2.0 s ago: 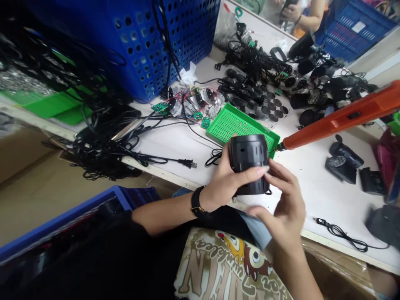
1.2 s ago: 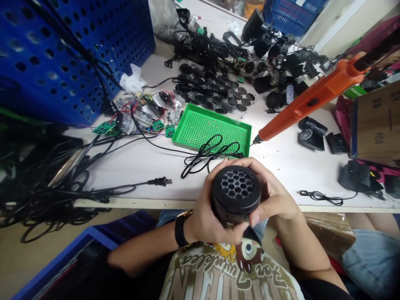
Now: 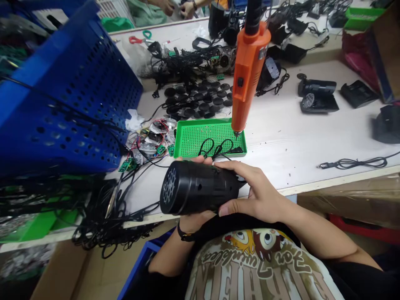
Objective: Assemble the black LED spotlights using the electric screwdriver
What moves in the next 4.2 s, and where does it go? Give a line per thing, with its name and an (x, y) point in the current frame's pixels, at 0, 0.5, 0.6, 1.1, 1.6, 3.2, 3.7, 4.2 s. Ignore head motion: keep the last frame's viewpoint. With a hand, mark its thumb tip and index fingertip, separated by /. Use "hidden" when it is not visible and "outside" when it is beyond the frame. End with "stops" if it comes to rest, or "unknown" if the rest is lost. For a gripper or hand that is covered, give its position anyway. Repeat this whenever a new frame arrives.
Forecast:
black cylindrical LED spotlight: (199, 187) (206, 182) (225, 177) (254, 173) (256, 182) (232, 218) (386, 138) (354, 85)
looped black power cord: (214, 149) (214, 149) (214, 149) (214, 149) (214, 149) (214, 149) (211, 149) (187, 154)
left hand: (215, 217)/(184, 162) (221, 213)/(194, 152) (242, 209)/(212, 141) (257, 207)/(232, 158) (257, 207)/(238, 169) unknown
right hand: (215, 217)/(211, 167) (222, 209)/(222, 150) (235, 207)/(231, 136) (272, 192)/(264, 141) (259, 196)/(255, 159) (262, 182)/(231, 184) outside/(383, 100) outside/(339, 65)

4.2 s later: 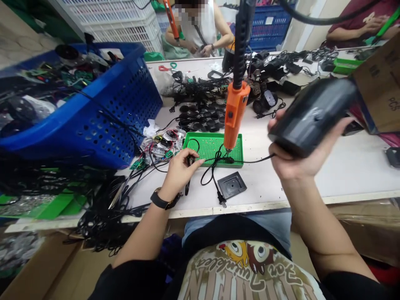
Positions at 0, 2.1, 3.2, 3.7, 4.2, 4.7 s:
black spotlight housing half: hidden (330, 158) (179, 199) (147, 205) (141, 203) (151, 183)
wired LED module with green circuit board: hidden hidden (142, 146) (174, 139) (170, 151) (171, 144)
looped black power cord: (191, 160) (176, 167) (165, 186) (165, 186) (165, 186) hidden
left hand: (204, 160)/(198, 159) (190, 164)/(187, 161) (184, 197)/(175, 174) (129, 201)/(135, 187) (123, 198)/(136, 182) (143, 177)/(148, 161)
right hand: (365, 108)/(302, 103) (324, 150)/(339, 155) (168, 181)/(182, 193) (182, 148)/(183, 140) (182, 159)/(189, 143) (172, 153)/(182, 137)

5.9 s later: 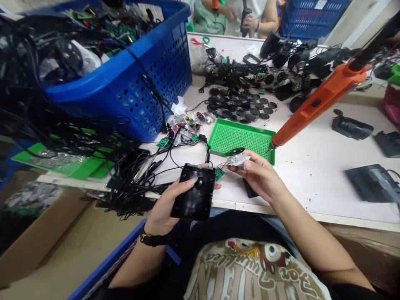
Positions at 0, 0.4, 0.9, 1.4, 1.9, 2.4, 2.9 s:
black spotlight housing half: (194, 193) (174, 185) (197, 177) (199, 176) (185, 175) (153, 191) (166, 194)
wired LED module with green circuit board: (236, 157) (225, 158) (210, 172) (208, 174) (217, 165) (216, 79) (228, 103)
left hand: (198, 178)/(206, 166) (174, 173)/(177, 161) (206, 177)/(190, 158) (206, 174)/(194, 158) (184, 170)/(182, 156) (151, 180)/(154, 162) (169, 178)/(171, 169)
right hand: (244, 161)/(239, 155) (239, 155)/(232, 157) (219, 165)/(219, 166) (225, 173)/(212, 171) (238, 165)/(229, 169) (225, 79)/(216, 85) (236, 98)/(231, 103)

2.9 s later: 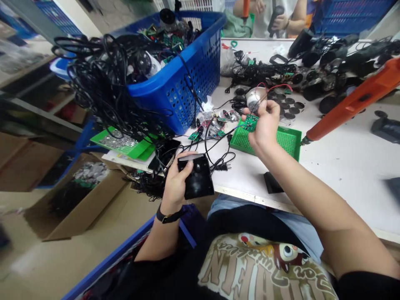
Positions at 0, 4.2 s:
black spotlight housing half: (196, 176) (203, 189)
left hand: (201, 161)/(201, 156) (206, 172)/(207, 169)
right hand: (265, 95)/(259, 100) (275, 177)/(270, 167)

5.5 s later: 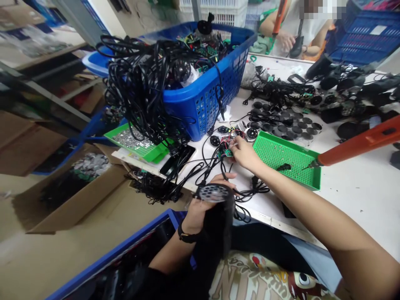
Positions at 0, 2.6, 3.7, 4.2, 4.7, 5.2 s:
black spotlight housing half: (217, 218) hidden (311, 204) (308, 205) (299, 204) (298, 201)
wired LED module with green circuit board: (233, 143) outside (317, 205) (318, 200) (306, 200) (305, 198)
right hand: (231, 145)/(228, 145) outside (332, 217)/(333, 215) (335, 204)/(332, 207) (323, 197)/(320, 201) (321, 194)/(318, 199)

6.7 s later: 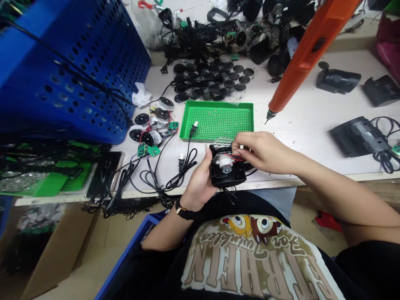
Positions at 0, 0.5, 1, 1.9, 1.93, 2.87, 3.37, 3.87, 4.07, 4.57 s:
black spotlight housing half: (227, 165) (226, 164) (225, 163) (228, 165) (229, 165) (220, 157) (217, 154) (218, 157) (218, 156) (208, 154)
wired LED module with green circuit board: (225, 161) (227, 160) (227, 168) (231, 173) (231, 173) (223, 163) (218, 157) (221, 161) (221, 161) (211, 157)
left hand: (211, 144)/(231, 144) (227, 153)/(226, 146) (228, 170)/(215, 141) (238, 179)/(215, 140) (239, 180)/(216, 140) (220, 153)/(210, 136) (208, 142)/(211, 133) (214, 151)/(215, 143) (227, 172)/(211, 138) (218, 166)/(195, 133)
right hand: (236, 150)/(238, 155) (234, 150)/(238, 154) (235, 172)/(225, 155) (236, 171)/(224, 157) (237, 170)/(224, 156) (245, 163)/(231, 142) (243, 166)/(233, 167) (234, 169)/(226, 173) (231, 170)/(232, 169) (254, 169)/(247, 165)

